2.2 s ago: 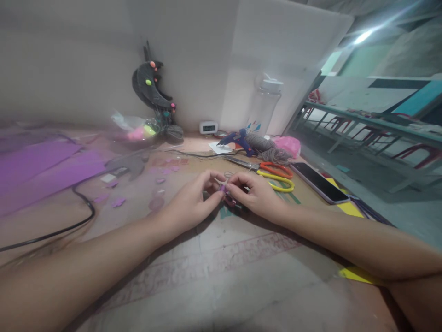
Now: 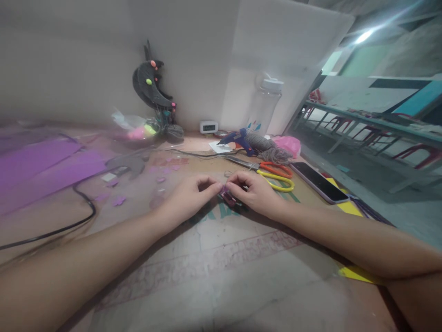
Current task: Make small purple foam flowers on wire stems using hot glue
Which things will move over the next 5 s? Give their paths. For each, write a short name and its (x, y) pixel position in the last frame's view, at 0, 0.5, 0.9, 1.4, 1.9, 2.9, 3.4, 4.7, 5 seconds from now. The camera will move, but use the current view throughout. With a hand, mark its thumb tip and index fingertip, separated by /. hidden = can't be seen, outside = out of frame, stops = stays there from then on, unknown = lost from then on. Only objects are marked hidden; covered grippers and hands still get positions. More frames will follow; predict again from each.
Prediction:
small purple foam flower on wire stem: (224, 188) (222, 186) (223, 188) (224, 187) (226, 188) (221, 179) (220, 179) (223, 180) (217, 172)
left hand: (223, 184)/(221, 195) (222, 183)/(219, 194) (224, 185)/(220, 197) (223, 184)/(221, 193) (225, 186)/(220, 196) (219, 177)/(217, 185) (219, 176)/(218, 184) (223, 184)/(219, 192) (217, 176)/(214, 184)
right hand: (225, 185)/(228, 193) (223, 188)/(221, 183) (223, 189)/(226, 195) (224, 186)/(229, 197) (230, 177)/(226, 185) (229, 185)/(228, 190) (233, 183)/(228, 183) (235, 174)/(226, 175) (236, 174)/(230, 173)

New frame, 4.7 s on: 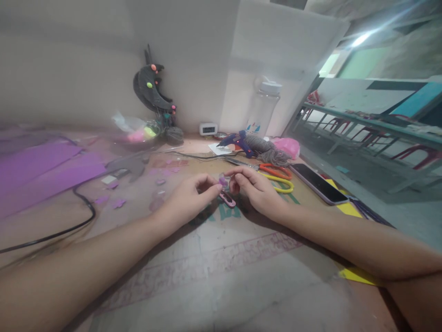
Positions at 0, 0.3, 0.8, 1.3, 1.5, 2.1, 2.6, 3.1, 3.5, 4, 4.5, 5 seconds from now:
small purple foam flower on wire stem: (223, 182) (217, 174) (218, 175) (218, 176) (220, 177) (220, 179) (221, 179) (224, 183) (225, 183) (225, 182) (222, 179) (221, 178)
left hand: (223, 186)/(219, 194) (217, 178)/(213, 186) (218, 179)/(214, 189) (218, 180)/(214, 190) (219, 181)/(215, 190) (220, 182)/(215, 191) (221, 182)/(217, 191) (223, 188)/(221, 198) (224, 189)/(225, 198) (223, 188)/(222, 197) (221, 184)/(219, 193) (221, 183)/(219, 191)
right hand: (234, 175)/(226, 177) (236, 176)/(230, 174) (232, 182)/(228, 184) (242, 182)/(236, 186) (236, 179)/(235, 188) (230, 184)/(229, 182) (232, 179)/(240, 196) (224, 190)/(223, 186) (227, 185)/(225, 188) (229, 182)/(226, 188) (231, 179)/(234, 186) (225, 188)/(219, 183)

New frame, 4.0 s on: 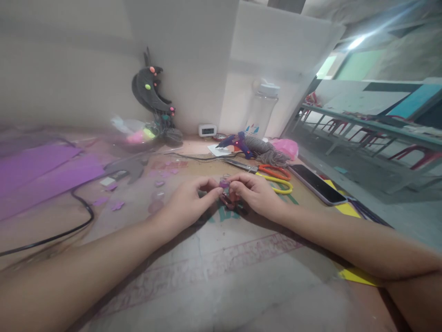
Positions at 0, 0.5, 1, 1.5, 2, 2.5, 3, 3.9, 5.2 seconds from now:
small purple foam flower on wire stem: (224, 184) (222, 181) (220, 179) (218, 178) (217, 177) (218, 177) (220, 179) stops
left hand: (222, 189)/(222, 198) (220, 185)/(218, 194) (220, 185)/(218, 193) (218, 183)/(215, 192) (217, 181)/(213, 191) (218, 182)/(214, 192) (219, 183)/(216, 193) (219, 184)/(217, 193) (220, 187)/(214, 197)
right hand: (228, 183)/(225, 189) (230, 180)/(233, 187) (224, 189)/(218, 184) (225, 193)/(225, 201) (226, 191)/(225, 195) (226, 190)/(221, 190) (229, 181)/(225, 189) (229, 181)/(231, 194) (224, 190)/(227, 192)

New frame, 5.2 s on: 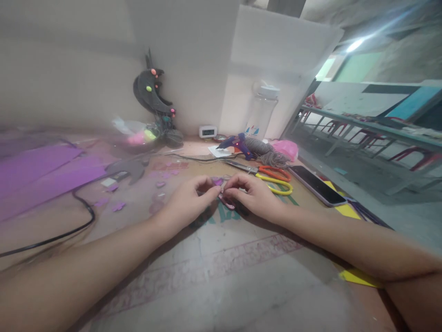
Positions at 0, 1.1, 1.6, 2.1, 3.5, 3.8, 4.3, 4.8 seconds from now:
small purple foam flower on wire stem: (219, 183) (222, 186) (224, 185) (224, 187) (221, 187) (222, 188) stops
left hand: (221, 188)/(214, 198) (224, 194)/(222, 204) (217, 190)/(223, 174) (220, 188)/(219, 188) (221, 191)/(222, 196) (221, 193)/(222, 199) stops

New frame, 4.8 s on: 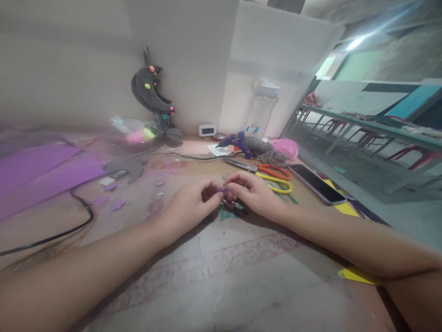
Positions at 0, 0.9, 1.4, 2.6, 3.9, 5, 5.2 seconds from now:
left hand: (221, 194)/(222, 200) (226, 193)/(226, 192) (225, 192)/(225, 202) (223, 194)/(223, 202) (222, 188)/(221, 199) stops
right hand: (226, 185)/(226, 187) (227, 185)/(226, 188) (226, 185)/(227, 189) (226, 186)/(227, 191) (231, 180)/(222, 176) (231, 179)/(228, 186) (228, 181)/(231, 186)

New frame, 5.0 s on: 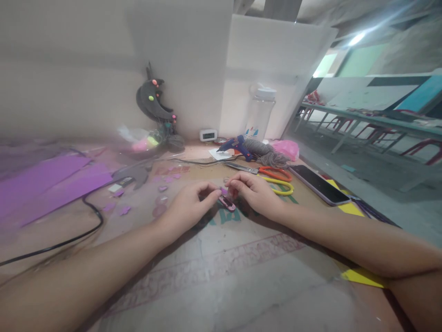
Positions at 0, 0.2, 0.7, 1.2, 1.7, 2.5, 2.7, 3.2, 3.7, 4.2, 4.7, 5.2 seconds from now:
small purple foam flower on wire stem: (224, 191) (224, 191) (220, 185) (218, 183) (218, 182) (220, 185) (220, 185) (216, 182) (213, 177) stops
blue hot glue gun: (235, 143) (235, 143) (235, 143) (235, 143) (235, 143) (235, 143) (242, 141) (256, 169) (256, 183) (252, 188) stops
left hand: (222, 190)/(223, 202) (221, 190)/(223, 201) (217, 184)/(218, 191) (217, 183)/(216, 190) (217, 182)/(217, 188) (218, 186)/(218, 191) (219, 185)/(219, 192) (215, 180)/(215, 189) (213, 178)/(211, 183) stops
right hand: (231, 182)/(228, 189) (228, 184)/(231, 189) (230, 184)/(224, 185) (223, 205)/(224, 209) (252, 151)/(254, 162) (234, 152)/(238, 149) (238, 149)/(243, 154) (245, 177)/(246, 177) (246, 188)/(251, 189) (245, 194)/(248, 193) stops

